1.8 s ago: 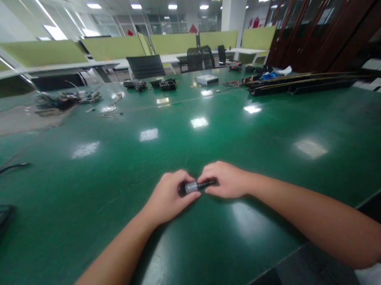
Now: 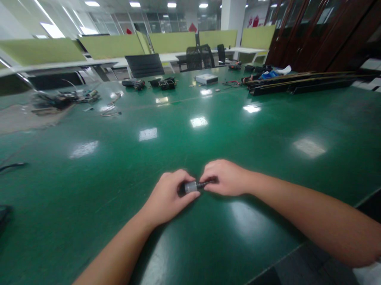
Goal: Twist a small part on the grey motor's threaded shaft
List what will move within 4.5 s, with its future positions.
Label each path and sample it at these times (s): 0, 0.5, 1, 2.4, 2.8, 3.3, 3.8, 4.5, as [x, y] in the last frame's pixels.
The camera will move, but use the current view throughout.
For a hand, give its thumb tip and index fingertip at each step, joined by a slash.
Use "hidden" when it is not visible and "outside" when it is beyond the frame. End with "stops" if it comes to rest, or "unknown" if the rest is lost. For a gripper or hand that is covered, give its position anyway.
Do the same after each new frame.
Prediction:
right hand: [205, 188]/[202, 187] [206, 188]/[204, 187] [212, 187]/[210, 186] [218, 184]/[214, 182] [208, 187]/[205, 185] [208, 188]/[195, 176] [203, 189]/[199, 187] [202, 187]/[199, 185]

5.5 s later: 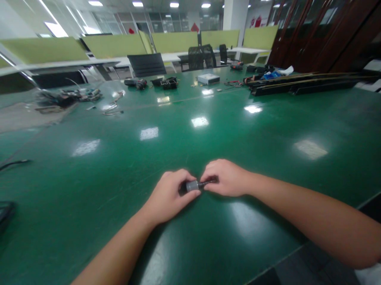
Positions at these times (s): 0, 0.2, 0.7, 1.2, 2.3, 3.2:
small metal ring nut: hidden hidden [210, 183] [217, 176] [210, 183] hidden
right hand: [206, 187]/[202, 186] [207, 188]/[204, 186] [211, 186]/[209, 185] [222, 177]/[218, 176] [210, 187]/[207, 185] [202, 191]/[194, 187]

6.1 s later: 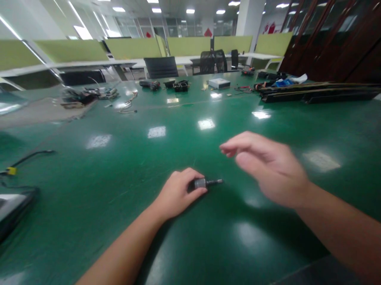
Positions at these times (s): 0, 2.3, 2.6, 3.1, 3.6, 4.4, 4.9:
small metal ring nut: hidden hidden hidden hidden hidden [217, 180] [226, 178]

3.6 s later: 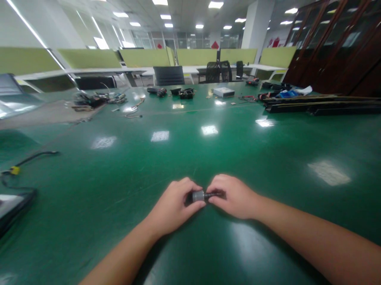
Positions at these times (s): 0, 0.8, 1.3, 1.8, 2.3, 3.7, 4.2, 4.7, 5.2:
small metal ring nut: hidden [217, 195] [228, 192] [213, 195] hidden hidden [221, 196] [229, 195] hidden
right hand: [211, 200]/[209, 197] [219, 200]/[218, 198] [233, 196]/[230, 193] [215, 199]/[215, 197] [211, 202]/[210, 199] [215, 202]/[213, 200] [225, 201]/[224, 200] [233, 198]/[231, 197] [210, 201]/[208, 199]

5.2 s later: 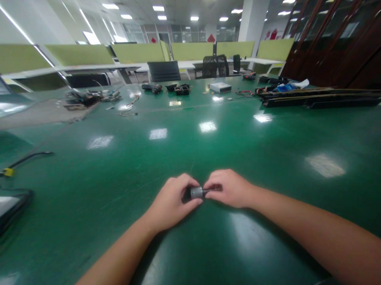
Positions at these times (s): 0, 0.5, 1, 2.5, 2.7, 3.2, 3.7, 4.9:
right hand: [207, 196]/[204, 194] [208, 200]/[205, 196] [209, 198]/[206, 196] [227, 193]/[226, 192] [226, 194]/[224, 194] [209, 200]/[209, 197] stops

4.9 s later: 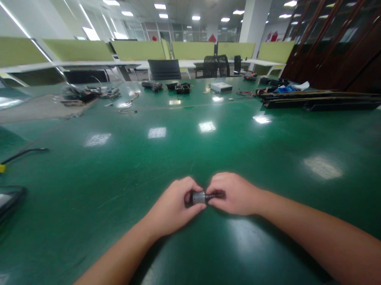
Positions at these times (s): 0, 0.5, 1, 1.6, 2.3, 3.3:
right hand: [211, 202]/[208, 199] [211, 203]/[208, 199] [211, 203]/[208, 200] [211, 203]/[209, 200] [220, 201]/[218, 200] [220, 199]/[217, 196]

